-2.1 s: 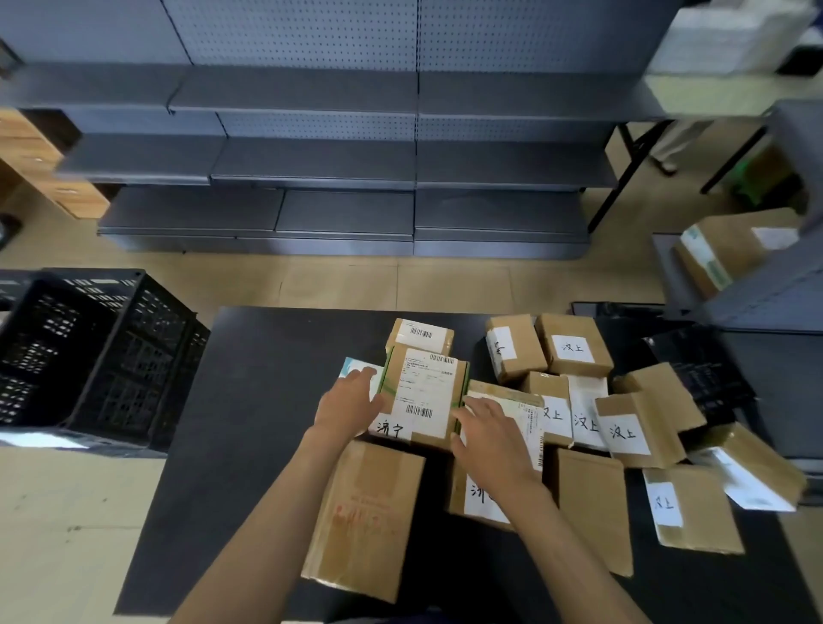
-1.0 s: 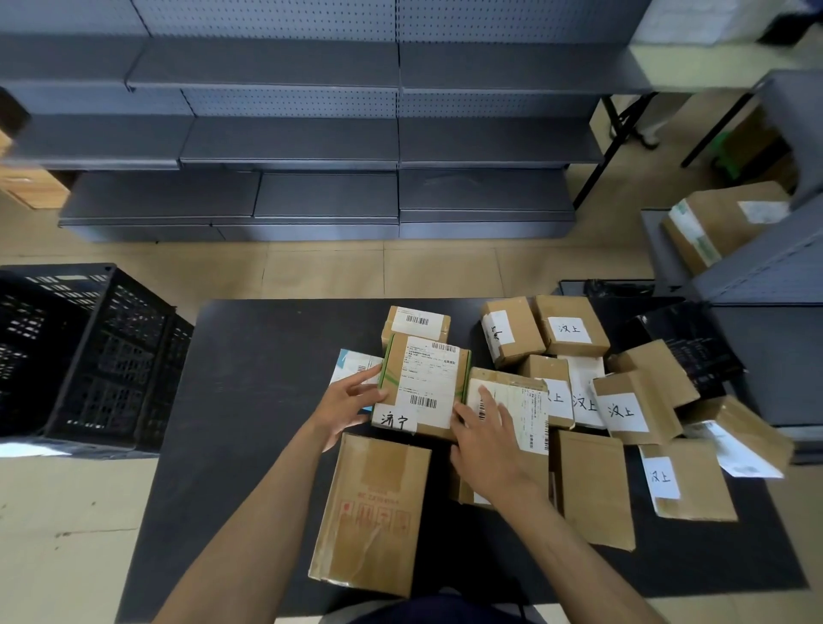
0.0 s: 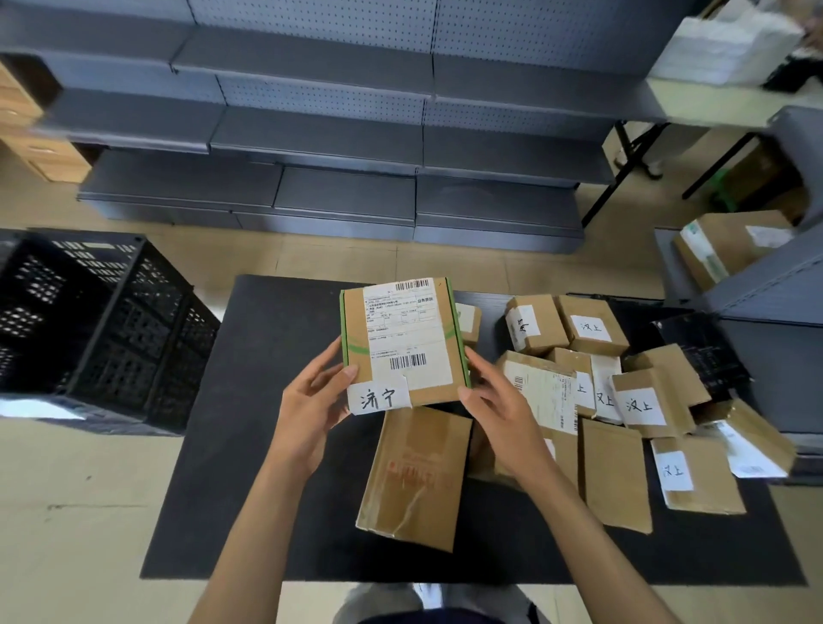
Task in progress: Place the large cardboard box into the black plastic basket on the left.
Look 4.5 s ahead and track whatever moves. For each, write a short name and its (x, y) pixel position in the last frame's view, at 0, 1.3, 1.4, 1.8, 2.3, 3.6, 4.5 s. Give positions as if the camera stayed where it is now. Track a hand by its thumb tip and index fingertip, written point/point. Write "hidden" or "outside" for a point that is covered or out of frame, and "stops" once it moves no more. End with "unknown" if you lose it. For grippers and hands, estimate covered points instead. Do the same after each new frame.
flat cardboard box with green stripes: (403, 344) (507, 557) (489, 563) outside outside outside outside
left hand: (356, 370)/(344, 339) (440, 600)/(414, 549) (422, 611)/(396, 558) outside outside outside outside
right hand: (459, 391)/(467, 349) (559, 588)/(558, 533) (542, 594)/(539, 537) outside/(407, 573) outside outside outside

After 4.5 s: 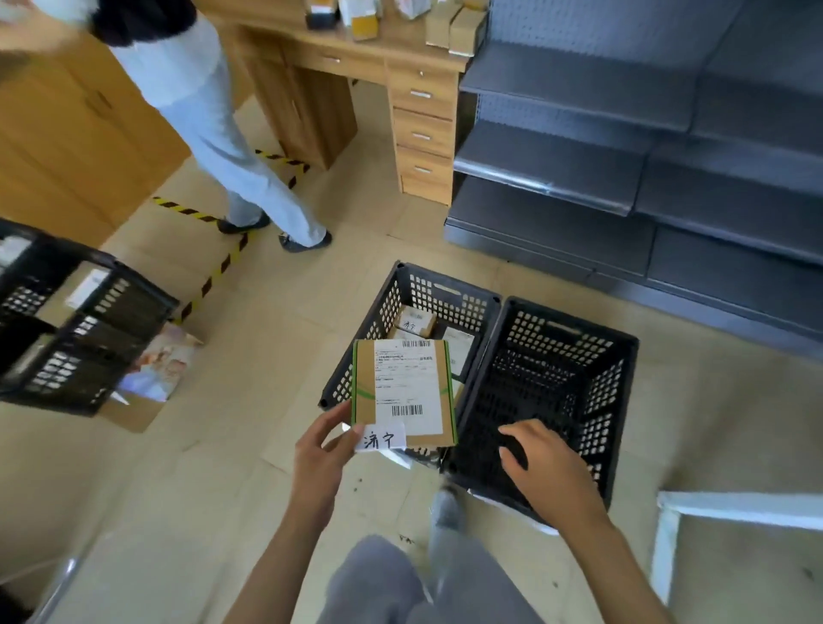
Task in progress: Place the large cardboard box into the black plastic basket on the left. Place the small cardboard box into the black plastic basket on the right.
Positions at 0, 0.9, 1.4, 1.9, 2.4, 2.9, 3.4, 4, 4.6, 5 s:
flat cardboard box with green stripes: (403, 392) (441, 323) (450, 339) (454, 346) (452, 346) (452, 346) (452, 346) (452, 346) (452, 346) hidden
left hand: (362, 428)/(351, 404) (417, 330)/(416, 318) (428, 343)/(427, 332) (432, 360)/(437, 343) (436, 364)/(447, 345) (422, 363)/(427, 338) (421, 394)/(431, 366) (444, 470)/(456, 449) outside outside
right hand: (503, 448)/(503, 431) (469, 378)/(490, 355) (456, 383)/(491, 362) (457, 385)/(490, 361) (454, 386)/(492, 361) (473, 385)/(493, 362) (501, 422)/(518, 397) (524, 581)/(559, 558) outside outside

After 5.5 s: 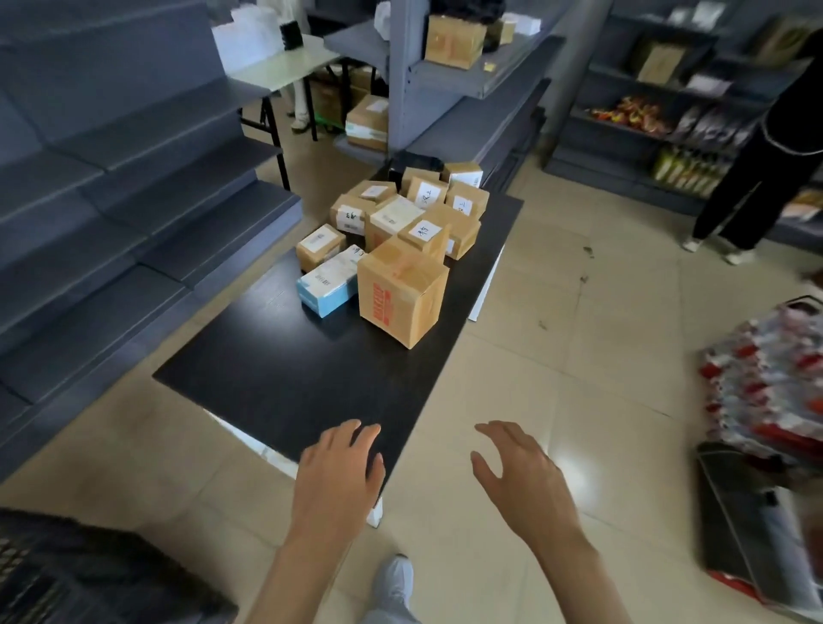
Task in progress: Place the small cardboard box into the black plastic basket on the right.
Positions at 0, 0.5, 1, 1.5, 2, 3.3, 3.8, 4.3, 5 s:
small cardboard box with large shipping label: hidden hidden (399, 207) (399, 207) (399, 207) (405, 168) (398, 166) (383, 185) (391, 186)
left hand: (374, 475)/(372, 443) (426, 336)/(420, 317) (445, 265)/(439, 253) (406, 223)/(395, 213) (407, 229)/(397, 226) (405, 202)/(391, 202) (394, 166)/(368, 171) (384, 168)/(346, 196) (379, 183)/(364, 188)
right hand: (476, 453)/(479, 426) (504, 325)/(503, 312) (504, 242)/(497, 235) (459, 207)/(451, 202) (429, 192)/(425, 196) (415, 178)/(413, 158) (414, 175)/(400, 141) (420, 193)/(392, 171) (410, 181)/(394, 172)

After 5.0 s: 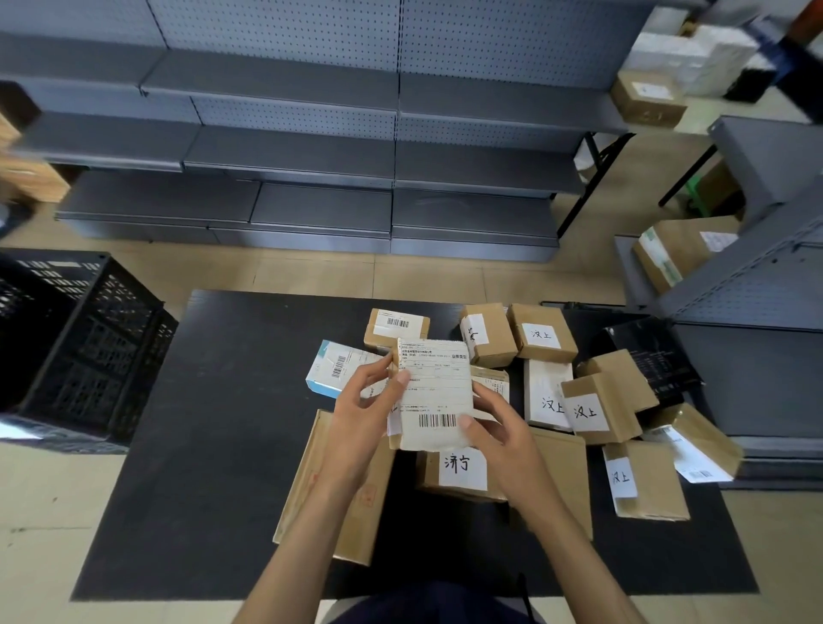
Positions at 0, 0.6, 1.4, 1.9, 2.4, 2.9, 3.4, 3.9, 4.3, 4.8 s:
small cardboard box with large shipping label: (433, 392) (433, 401) (401, 421) (409, 422) (464, 421) (467, 438) (314, 507) outside outside outside
left hand: (405, 376)/(394, 359) (408, 394)/(404, 362) (379, 416)/(375, 379) (385, 434)/(361, 384) (441, 436)/(425, 394) (455, 475)/(435, 432) (308, 576)/(281, 528) outside outside outside
right hand: (462, 417)/(466, 380) (469, 426)/(473, 401) (440, 435)/(447, 399) (435, 446)/(453, 404) (498, 449)/(503, 412) (501, 452)/(504, 419) (373, 508)/(363, 465) outside/(43, 589) outside outside

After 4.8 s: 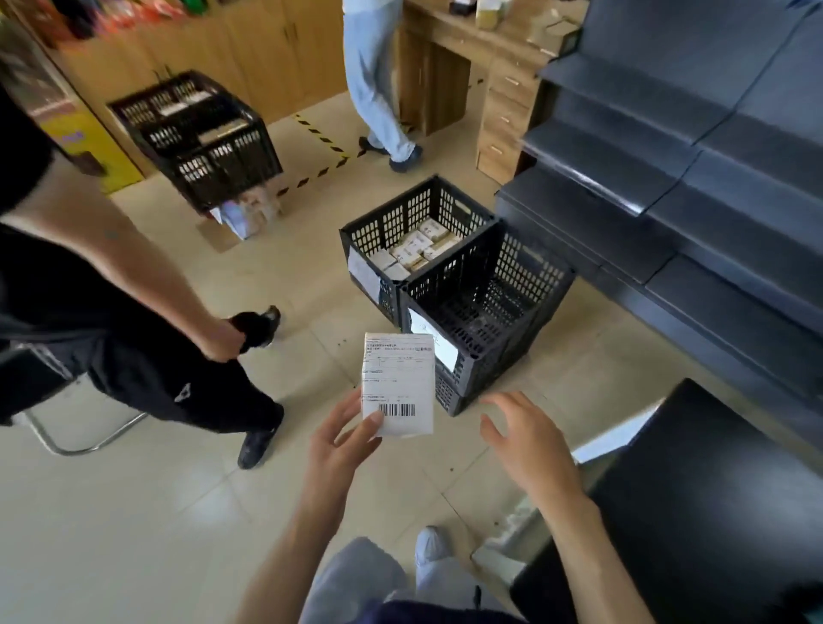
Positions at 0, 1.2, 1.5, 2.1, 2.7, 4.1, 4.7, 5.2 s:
small cardboard box with large shipping label: (397, 383) (477, 232) (501, 245) (513, 282) (531, 306) (527, 311) stops
left hand: (377, 417)/(373, 389) (460, 241)/(461, 231) (486, 250)/(489, 242) (501, 284)/(502, 280) (520, 308)/(520, 302) (503, 293)/(522, 282) (501, 240)/(514, 232) (485, 230)/(504, 227)
right hand: (485, 417)/(481, 404) (511, 287)/(514, 283) (524, 296)/(534, 291) (524, 312)/(550, 296) (523, 311)/(552, 291) (524, 311)/(551, 297) (537, 270)/(541, 264) (535, 253)/(547, 252)

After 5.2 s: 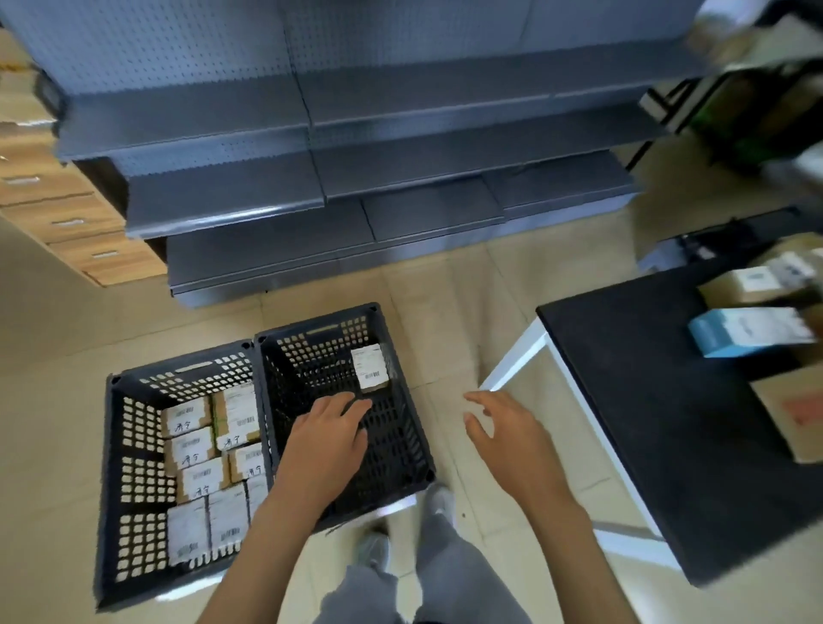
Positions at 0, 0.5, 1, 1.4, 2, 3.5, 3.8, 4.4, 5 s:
left hand: (361, 431)/(364, 400) (517, 499)/(533, 464) outside outside outside outside outside outside outside
right hand: (470, 412)/(465, 392) (668, 580)/(660, 550) outside outside outside outside outside outside outside

